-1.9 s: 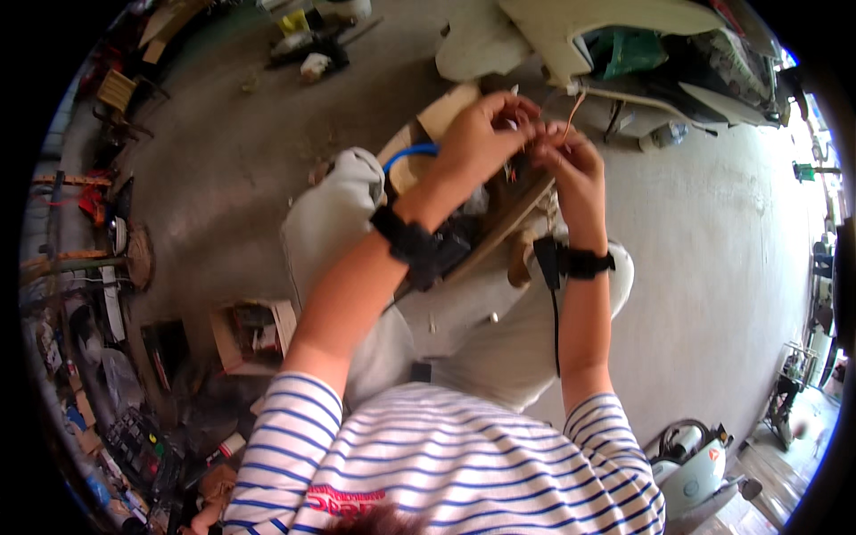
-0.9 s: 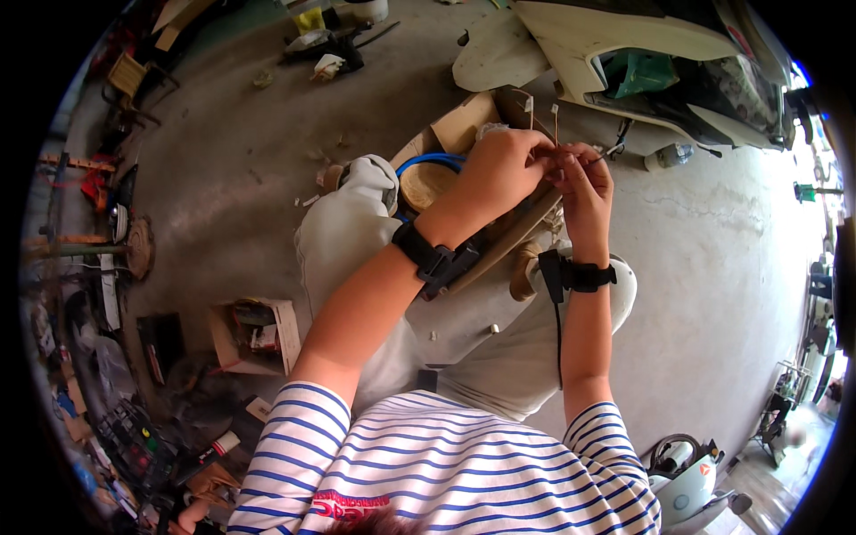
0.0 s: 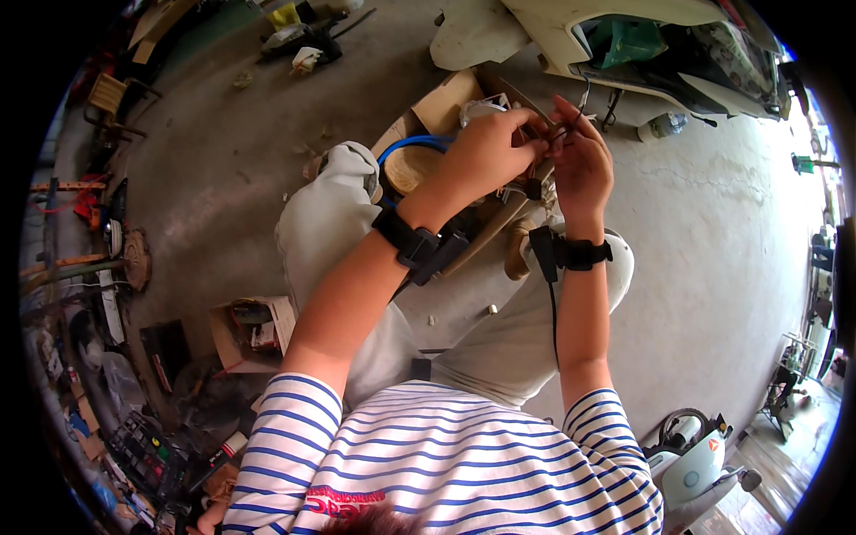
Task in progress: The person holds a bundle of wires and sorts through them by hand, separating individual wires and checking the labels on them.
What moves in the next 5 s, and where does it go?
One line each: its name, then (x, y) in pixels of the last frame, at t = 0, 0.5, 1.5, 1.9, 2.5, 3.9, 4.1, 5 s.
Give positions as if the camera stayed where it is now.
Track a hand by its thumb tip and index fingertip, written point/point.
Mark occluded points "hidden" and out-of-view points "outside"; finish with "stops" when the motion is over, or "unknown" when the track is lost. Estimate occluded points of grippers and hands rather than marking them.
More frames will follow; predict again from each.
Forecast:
labeled multicolor wire bundle: (551, 143) (542, 139) (511, 130) (489, 129) (498, 122) (528, 135) (526, 136) (510, 131)
left hand: (543, 145)/(545, 135) (542, 139)/(542, 131) (495, 75)/(498, 97) (468, 66)/(475, 86) (476, 70)/(483, 91) (514, 128)/(514, 87) (520, 131)/(521, 122) (501, 144)/(505, 137)
right hand: (577, 135)/(558, 99) (552, 129)/(556, 122) (539, 142)/(534, 130) (502, 138)/(502, 130) (509, 137)/(504, 123) (546, 121)/(540, 106) (544, 122)/(538, 106) (510, 137)/(496, 130)

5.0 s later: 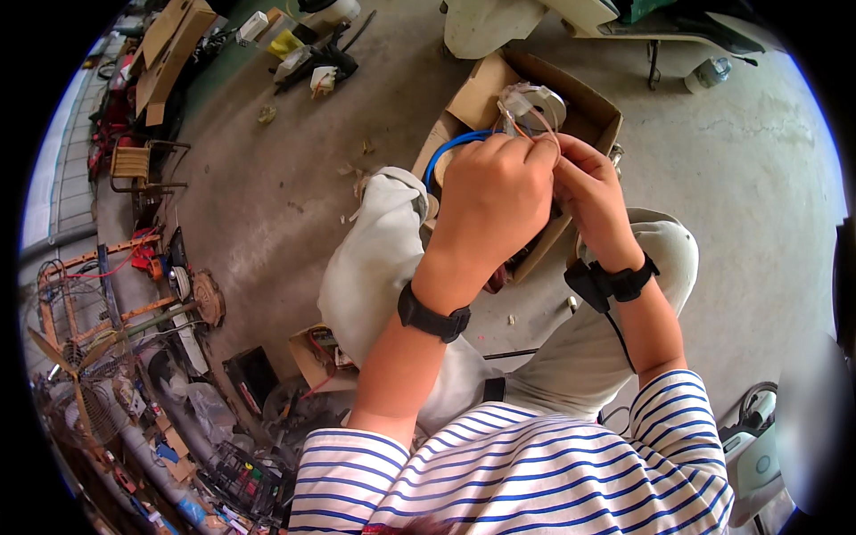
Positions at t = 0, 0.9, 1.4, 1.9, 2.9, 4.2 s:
labeled multicolor wire bundle: (548, 142) (539, 164) (568, 206) (570, 246) (612, 239) (628, 270)
left hand: (541, 163)/(544, 154) (527, 147)/(505, 161) (554, 228)/(549, 215) (562, 243)/(535, 235) (610, 221)/(597, 242) (624, 259)/(622, 247)
right hand: (550, 148)/(533, 140) (557, 139)/(547, 128) (580, 220)/(574, 202) (573, 261)/(574, 247) (627, 229)/(633, 222) (652, 247)/(650, 233)

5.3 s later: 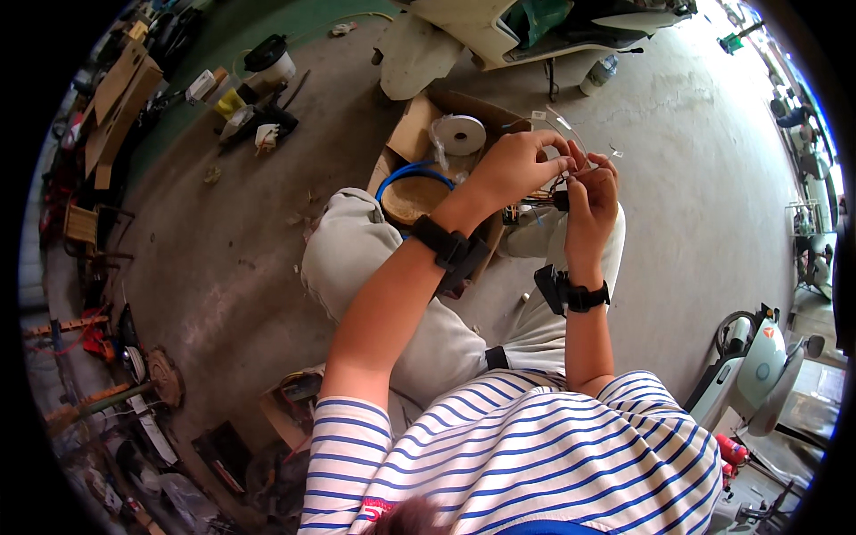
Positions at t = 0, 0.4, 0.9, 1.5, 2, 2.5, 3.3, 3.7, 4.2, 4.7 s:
labeled multicolor wire bundle: (562, 185) (556, 186) (549, 199) (537, 183) (562, 185) (573, 185) (573, 189) (557, 190) (569, 163) (509, 149)
left hand: (569, 165)/(558, 162) (565, 164)/(565, 155) (568, 174)/(569, 179) (545, 146)/(535, 144) (548, 147)/(548, 140) (570, 158)/(571, 151) (567, 156)/(577, 161) (576, 179)/(581, 176) (560, 174)/(562, 168) (511, 121)/(502, 128)
right hand: (572, 181)/(577, 183) (564, 183)/(572, 177) (551, 192)/(558, 186) (550, 187)/(548, 178) (577, 183)/(576, 175) (588, 179)/(583, 166) (589, 178)/(582, 176) (570, 179)/(569, 180) (562, 179)/(559, 175) (508, 138)/(506, 131)

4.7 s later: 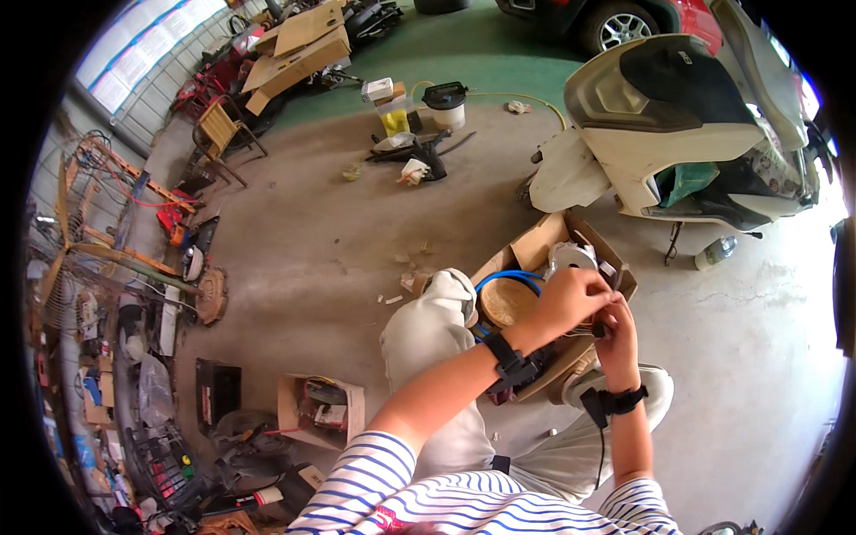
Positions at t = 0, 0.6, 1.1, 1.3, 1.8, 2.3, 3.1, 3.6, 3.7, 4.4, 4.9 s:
labeled multicolor wire bundle: (602, 316) (555, 291) (558, 292) (570, 289) (574, 282) (597, 270) (600, 262) (591, 260) (593, 263) (596, 260) (602, 260)
left hand: (614, 296)/(605, 297) (556, 292)/(554, 286) (557, 280)/(554, 274) (570, 280)/(569, 277) (571, 277)/(566, 272) (580, 290)/(578, 286) (592, 274)/(587, 271) (593, 237)/(569, 248) (591, 246)/(567, 257) (588, 262)/(572, 264) (600, 264)/(591, 252)
right hand: (607, 304)/(608, 298) (556, 294)/(556, 291) (563, 289)/(564, 289) (576, 285)/(578, 285) (574, 290)/(577, 287) (580, 296)/(583, 292) (591, 269)/(594, 253) (596, 272)/(615, 285) (604, 270)/(619, 282) (603, 246)/(613, 260) (612, 255)/(621, 262)

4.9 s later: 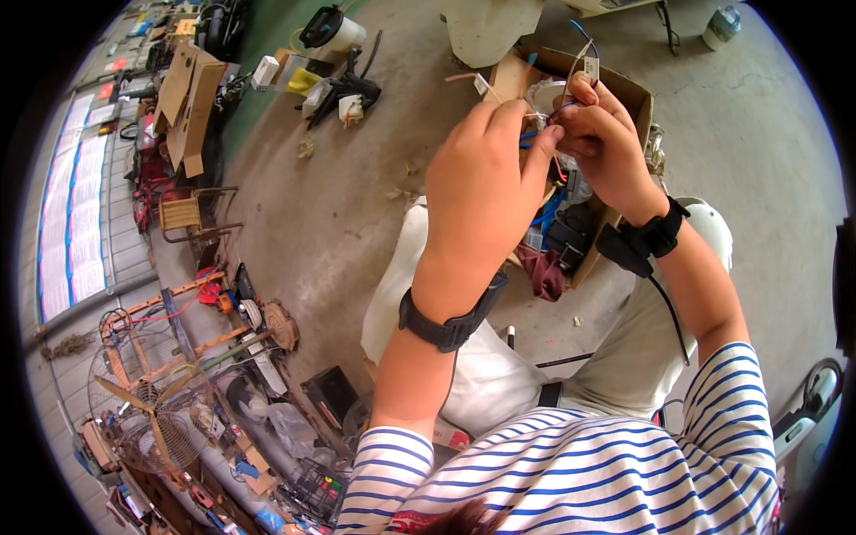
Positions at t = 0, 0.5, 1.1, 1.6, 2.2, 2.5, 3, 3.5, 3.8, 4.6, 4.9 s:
labeled multicolor wire bundle: (552, 120) (530, 136) (537, 151) (544, 150) (524, 155) (515, 138) (537, 137) (537, 117) (537, 122) (562, 121) (546, 123)
left hand: (550, 132)/(527, 119) (512, 121)/(503, 127) (527, 145)/(503, 158) (538, 144)/(520, 156) (518, 158)/(510, 154) (507, 168)/(519, 150) (529, 128)/(527, 110) (523, 109)/(518, 100) (526, 117)/(532, 108) (552, 136)/(551, 128) (536, 132)/(532, 132)
right hand: (565, 104)/(590, 105) (561, 109)/(545, 70) (550, 157)/(536, 138) (554, 135)/(556, 128) (548, 154)/(532, 138) (542, 150)/(524, 132) (559, 137)/(540, 122) (554, 117)/(563, 108) (563, 149)/(551, 132) (567, 122)/(559, 105) (550, 120)/(530, 104)

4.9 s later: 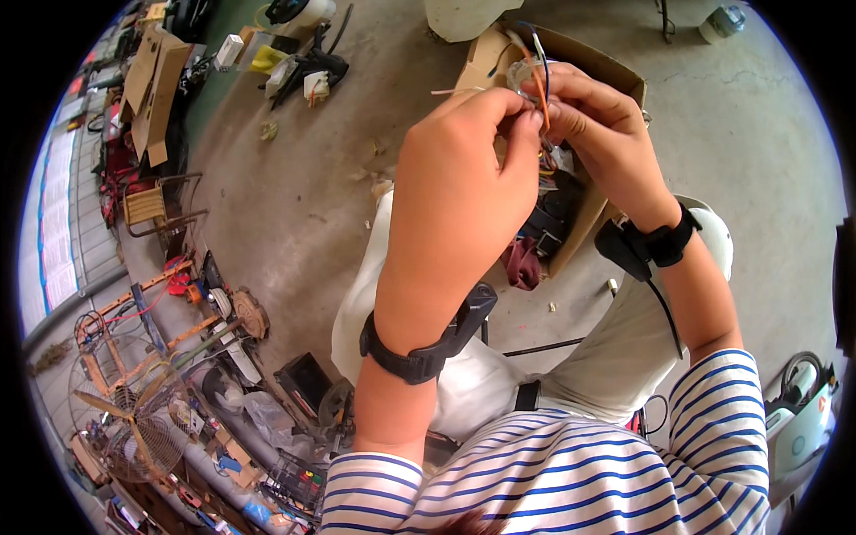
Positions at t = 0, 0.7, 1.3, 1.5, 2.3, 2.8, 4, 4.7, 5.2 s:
labeled multicolor wire bundle: (543, 112) (526, 125) (500, 147) (495, 151) (492, 150) (474, 150) (513, 119) (518, 125) (523, 128)
left hand: (530, 124)/(524, 123) (514, 123)/(504, 128) (483, 113)/(473, 120) (491, 112)/(485, 121) (482, 123)/(479, 158) (453, 103)/(456, 108) (501, 94)/(498, 61) (506, 109)/(493, 109) (508, 104)/(503, 103)
right hand: (547, 110)/(524, 88) (540, 107)/(518, 99) (509, 141)/(488, 131) (519, 135)/(493, 127) (497, 148)/(470, 87) (476, 154)/(462, 128) (526, 97)/(532, 124) (530, 106)/(528, 112) (545, 116)/(524, 95)

